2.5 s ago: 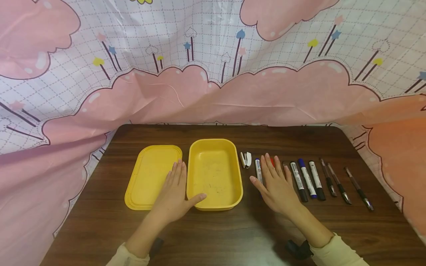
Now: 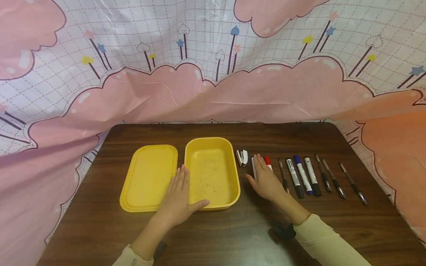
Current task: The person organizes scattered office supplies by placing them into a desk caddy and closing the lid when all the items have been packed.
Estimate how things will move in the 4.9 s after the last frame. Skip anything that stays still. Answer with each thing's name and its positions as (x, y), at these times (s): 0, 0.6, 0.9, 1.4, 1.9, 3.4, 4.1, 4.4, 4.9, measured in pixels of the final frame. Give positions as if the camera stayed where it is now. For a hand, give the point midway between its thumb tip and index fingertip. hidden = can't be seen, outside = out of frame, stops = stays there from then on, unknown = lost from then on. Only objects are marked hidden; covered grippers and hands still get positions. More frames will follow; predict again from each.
white marker with blue cap: (255, 174) (255, 174) (256, 174) (257, 173) (258, 169) (200, 175) (197, 180) stops
right hand: (253, 164) (256, 167) (258, 171) (259, 174) (260, 171) (203, 175) (201, 182) (201, 184) (200, 180)

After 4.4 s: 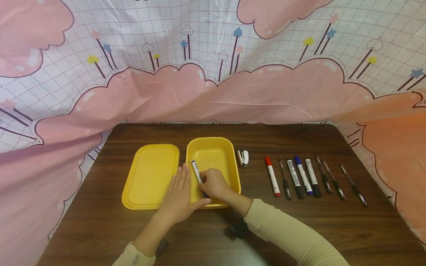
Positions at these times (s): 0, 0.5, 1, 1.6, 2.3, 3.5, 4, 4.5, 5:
right hand: (203, 183) (202, 179) (203, 175) (207, 166) (222, 141) (265, 134) (275, 144) (279, 154) (276, 162)

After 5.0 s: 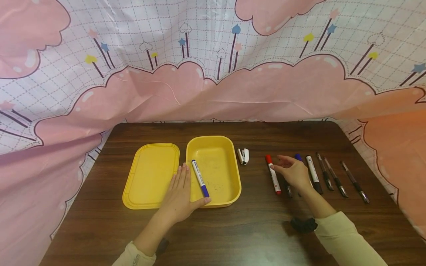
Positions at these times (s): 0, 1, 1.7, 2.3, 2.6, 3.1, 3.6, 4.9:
white marker with red cap: (274, 174) (273, 174) (272, 174) (265, 157) (255, 147) (229, 145) (216, 152) (207, 179)
right hand: (277, 160) (271, 165) (272, 168) (265, 151) (256, 141) (230, 139) (215, 147) (206, 174)

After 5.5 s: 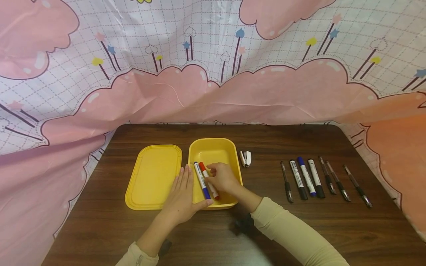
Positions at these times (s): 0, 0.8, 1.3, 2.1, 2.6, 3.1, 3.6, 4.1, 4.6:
black gel pen: (286, 182) (286, 182) (286, 182) (286, 182) (286, 182) (286, 182) (286, 182) (285, 181) (274, 168)
right hand: (209, 172) (212, 158) (224, 146) (267, 133) (282, 149) (284, 165) (284, 173) (285, 173) (273, 160)

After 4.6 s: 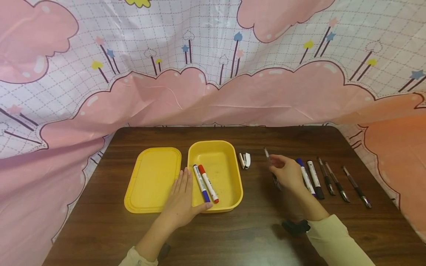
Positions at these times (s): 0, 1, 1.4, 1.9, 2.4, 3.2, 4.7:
black gel pen: (273, 169) (218, 169) (210, 176) (211, 181) (211, 183) stops
right hand: (272, 161) (217, 162) (210, 170) (210, 175) (209, 174) (217, 160) (286, 155)

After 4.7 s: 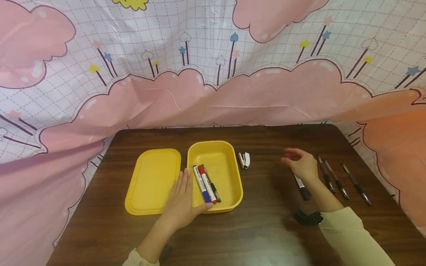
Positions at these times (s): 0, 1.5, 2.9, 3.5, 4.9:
white marker with black cap: (300, 182) (296, 179) (245, 151) (215, 174) (211, 183)
right hand: (285, 153) (295, 169) (242, 140) (212, 164) (209, 173)

